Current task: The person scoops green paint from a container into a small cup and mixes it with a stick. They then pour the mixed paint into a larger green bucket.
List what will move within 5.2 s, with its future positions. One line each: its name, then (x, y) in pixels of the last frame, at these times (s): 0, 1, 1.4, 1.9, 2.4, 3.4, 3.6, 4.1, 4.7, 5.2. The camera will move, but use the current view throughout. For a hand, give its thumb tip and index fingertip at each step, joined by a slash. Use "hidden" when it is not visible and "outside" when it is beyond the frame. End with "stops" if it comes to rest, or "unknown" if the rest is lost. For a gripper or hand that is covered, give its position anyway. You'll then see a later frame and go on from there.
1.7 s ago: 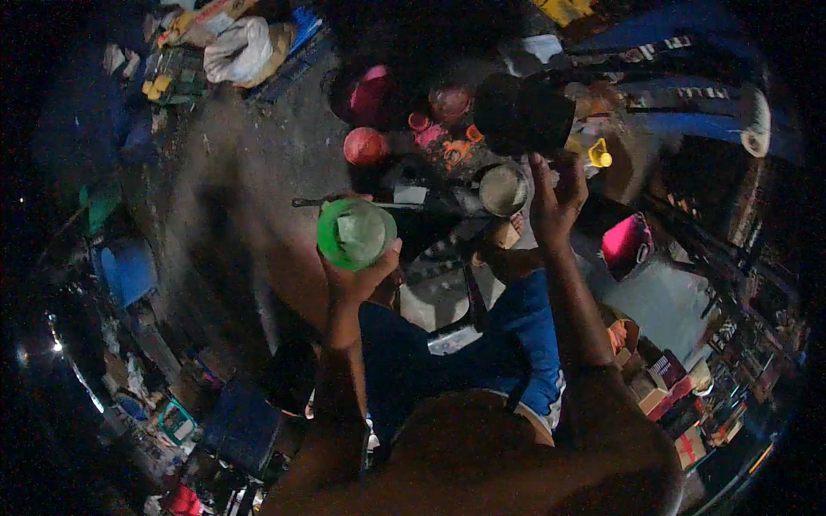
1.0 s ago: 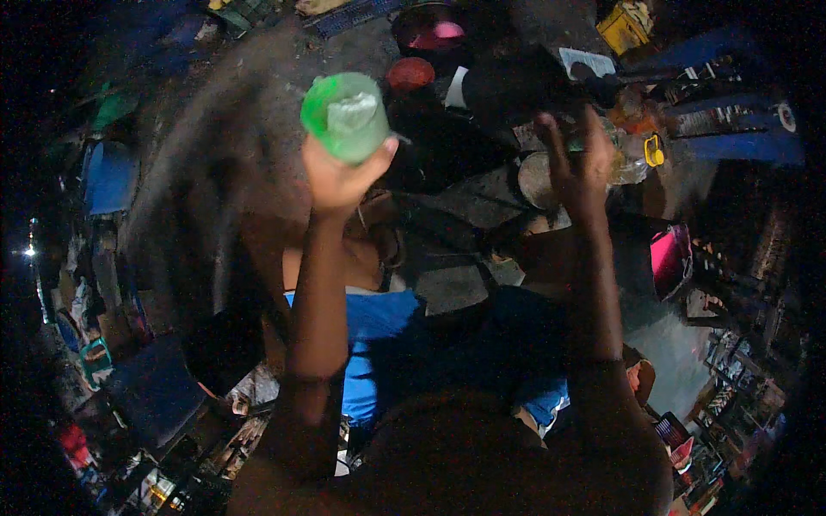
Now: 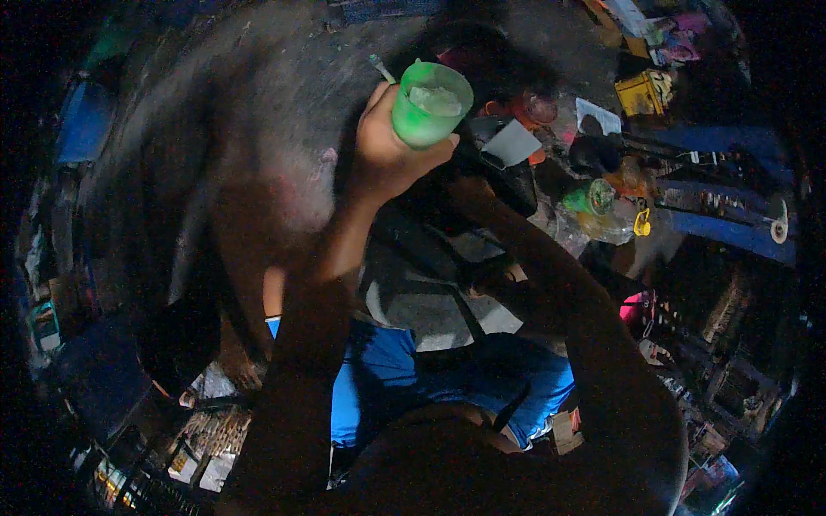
translucent green plastic cup: (430, 103) (411, 103) (425, 125) (462, 159) (483, 178) (502, 181) (492, 174) (500, 169) stops
thin stirring stick with green end: (385, 72) (357, 76) (368, 93) (423, 120) hidden hidden hidden (464, 127) hidden hidden
dark cut-off plastic container: (441, 188) (446, 192) (486, 180) (541, 218) (549, 223) (581, 233) (575, 226) (587, 218) (590, 226) (594, 228)
left hand: (452, 136)/(431, 96) (428, 133)/(407, 92) (431, 157)/(418, 107) (457, 182)/(459, 134) (467, 196)/(479, 151) (488, 206)/(499, 153) (482, 206)/(488, 150) (494, 206)/(499, 142) (498, 206)/(502, 151) (498, 205)/(500, 149)
right hand: (457, 200)/(451, 192) (465, 199)/(460, 189) (510, 215)/(500, 198) (578, 237)/(570, 216) (584, 213)/(568, 198) (581, 214)/(571, 194) (577, 206)/(564, 188) (600, 203)/(596, 180) (590, 203)/(575, 177) (589, 206)/(579, 174)

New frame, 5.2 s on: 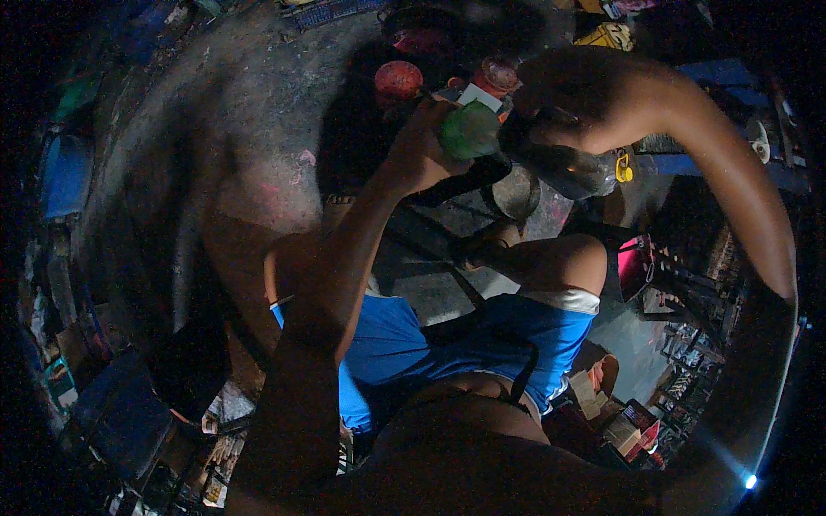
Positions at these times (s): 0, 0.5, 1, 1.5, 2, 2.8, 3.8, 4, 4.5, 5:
translucent green plastic cup: (469, 132) (463, 132) (478, 133) (469, 127) (448, 119) (439, 125) (478, 159) (486, 175) (458, 127) (467, 132)
thin stirring stick with green end: hidden hidden (446, 98) (439, 98) (408, 95) (435, 113) hidden hidden (621, 114) (527, 113)
dark cut-off plastic container: (556, 157) (559, 151) (582, 151) (565, 144) (552, 131) (475, 93) hidden hidden (488, 88) (488, 88)
left hand: (469, 165)/(461, 113) (462, 162)/(456, 110) (476, 164)/(469, 112) (471, 162)/(464, 113) (462, 151)/(447, 101) (457, 161)/(445, 114) (477, 188)/(480, 134) (480, 206)/(492, 151) (471, 162)/(460, 111) (483, 161)/(467, 110)
right hand: (546, 136)/(531, 111) (543, 131)/(535, 106) (560, 133)/(537, 117) (555, 127)/(543, 100) (565, 138)/(569, 127) (486, 122)/(481, 96) (481, 116)/(461, 104) (472, 140)/(456, 135) (688, 118)/(678, 107) (539, 113)/(551, 102)

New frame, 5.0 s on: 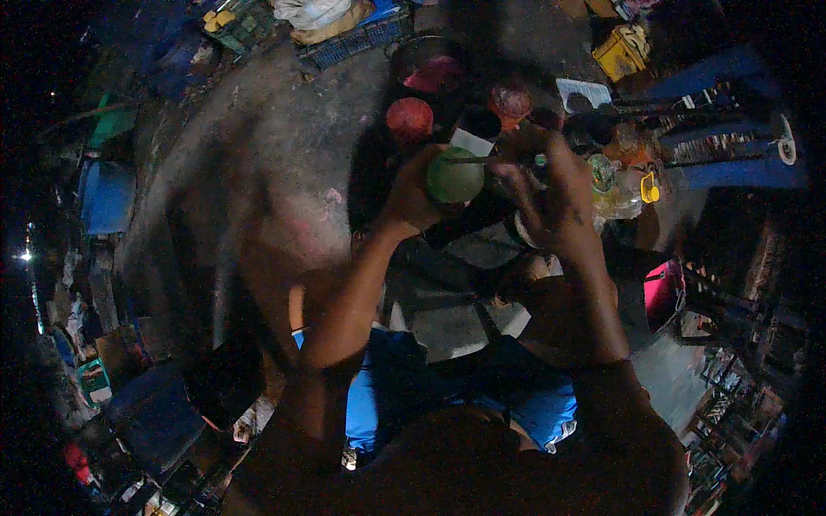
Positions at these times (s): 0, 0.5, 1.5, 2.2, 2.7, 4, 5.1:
translucent green plastic cup: (454, 175) (460, 184) (454, 184) (465, 186) (468, 187) (465, 188) (463, 196)
thin stirring stick with green end: (490, 160) (496, 162) (489, 165) (490, 177) (485, 176) (478, 193) (478, 185)
left hand: (473, 205)/(453, 152) (470, 219)/(462, 157) (464, 214)/(458, 168) (471, 215)/(465, 167) (477, 222)/(473, 166) (470, 217)/(468, 175) (467, 226)/(466, 180)
right hand: (503, 158)/(518, 142) (502, 168)/(501, 160) (493, 165)/(495, 155) (522, 180)/(517, 164) (519, 181)/(527, 177) (563, 205)/(556, 179) (518, 196)/(522, 191)

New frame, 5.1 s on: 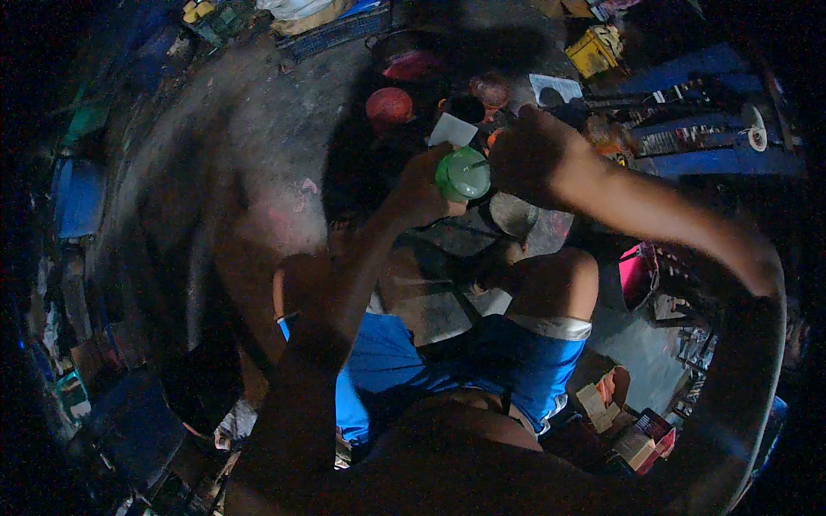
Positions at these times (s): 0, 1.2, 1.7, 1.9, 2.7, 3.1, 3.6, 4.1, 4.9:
translucent green plastic cup: (462, 175) (496, 180) (518, 155) (513, 154) (509, 159) (511, 158) (498, 164) (504, 164) (511, 164)
thin stirring stick with green end: (483, 163) (543, 159) (559, 149) (595, 134) (577, 164) (579, 152) (548, 129) (551, 138) (570, 143)
left hand: (465, 204)/(466, 160) (502, 204)/(503, 163) (529, 178)/(526, 139) (526, 179)/(520, 141) (524, 182)/(510, 140) (525, 178)/(521, 141) (512, 178)/(508, 139) (516, 172)/(516, 152) (519, 186)/(515, 150)
right hand: (521, 173)/(523, 170) (571, 167)/(565, 152) (583, 122)/(568, 134) (586, 111)/(569, 131) (592, 151)/(587, 153) (562, 135)/(552, 152) (530, 115)/(520, 131) (535, 123)/(525, 139) (554, 122)/(544, 141)

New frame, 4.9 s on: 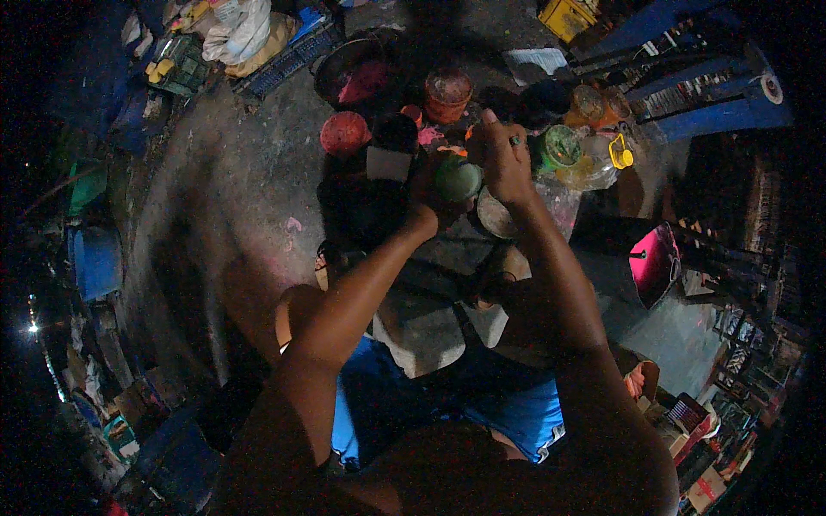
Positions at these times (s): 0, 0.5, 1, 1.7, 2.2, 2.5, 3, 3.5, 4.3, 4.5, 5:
translucent green plastic cup: (457, 179) (456, 178) (458, 177) (444, 176) (451, 174) (458, 174) (459, 177) (443, 177) (451, 175) (452, 176) (438, 177)
thin stirring stick with green end: (511, 142) (516, 153) (518, 164) (484, 166) (491, 127) (517, 152) (517, 168) (481, 167) (495, 133) (503, 147) (471, 149)
left hand: (469, 203)/(460, 160) (473, 200)/(454, 158) (477, 202)/(463, 156) (471, 195)/(454, 153) (465, 190)/(455, 157) (471, 196)/(461, 159) (472, 201)/(457, 154) (464, 185)/(453, 153) (468, 190)/(458, 159) (472, 190)/(456, 154) (466, 182)/(447, 145)
right hand: (482, 122)/(479, 148) (490, 122)/(491, 160) (486, 134)/(487, 168) (452, 157)/(450, 147) (458, 120)/(456, 119) (484, 128)/(481, 153) (474, 150)/(474, 148) (444, 174)/(440, 157) (456, 135)/(461, 126) (472, 140)/(474, 138) (439, 159)/(433, 137)

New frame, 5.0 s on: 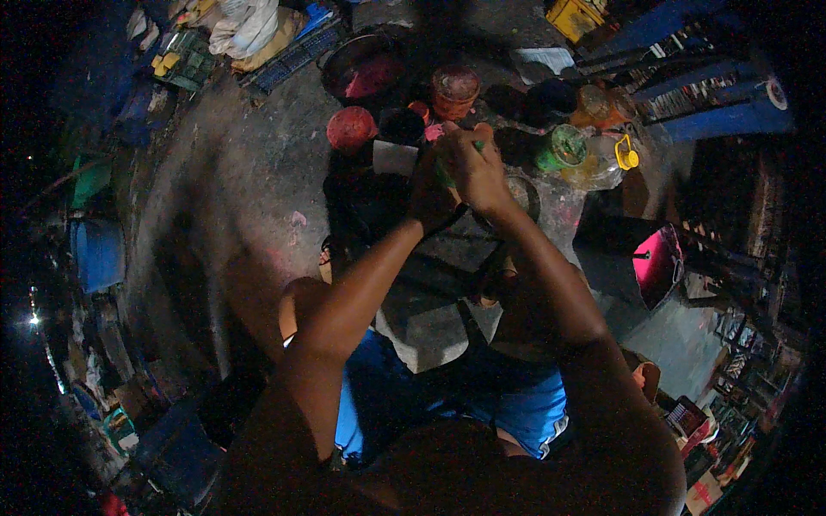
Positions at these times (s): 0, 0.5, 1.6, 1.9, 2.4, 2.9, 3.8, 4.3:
thin stirring stick with green end: (478, 146) (468, 140) (472, 130) (506, 143) (476, 144) (509, 145) (506, 157) (512, 138)
right hand: (445, 156)/(440, 133) (434, 150)/(428, 122) (442, 143)/(436, 109) (472, 138)/(470, 128) (442, 141)/(445, 138) (478, 135)/(473, 137) (470, 155)/(469, 142) (474, 130)/(472, 132)

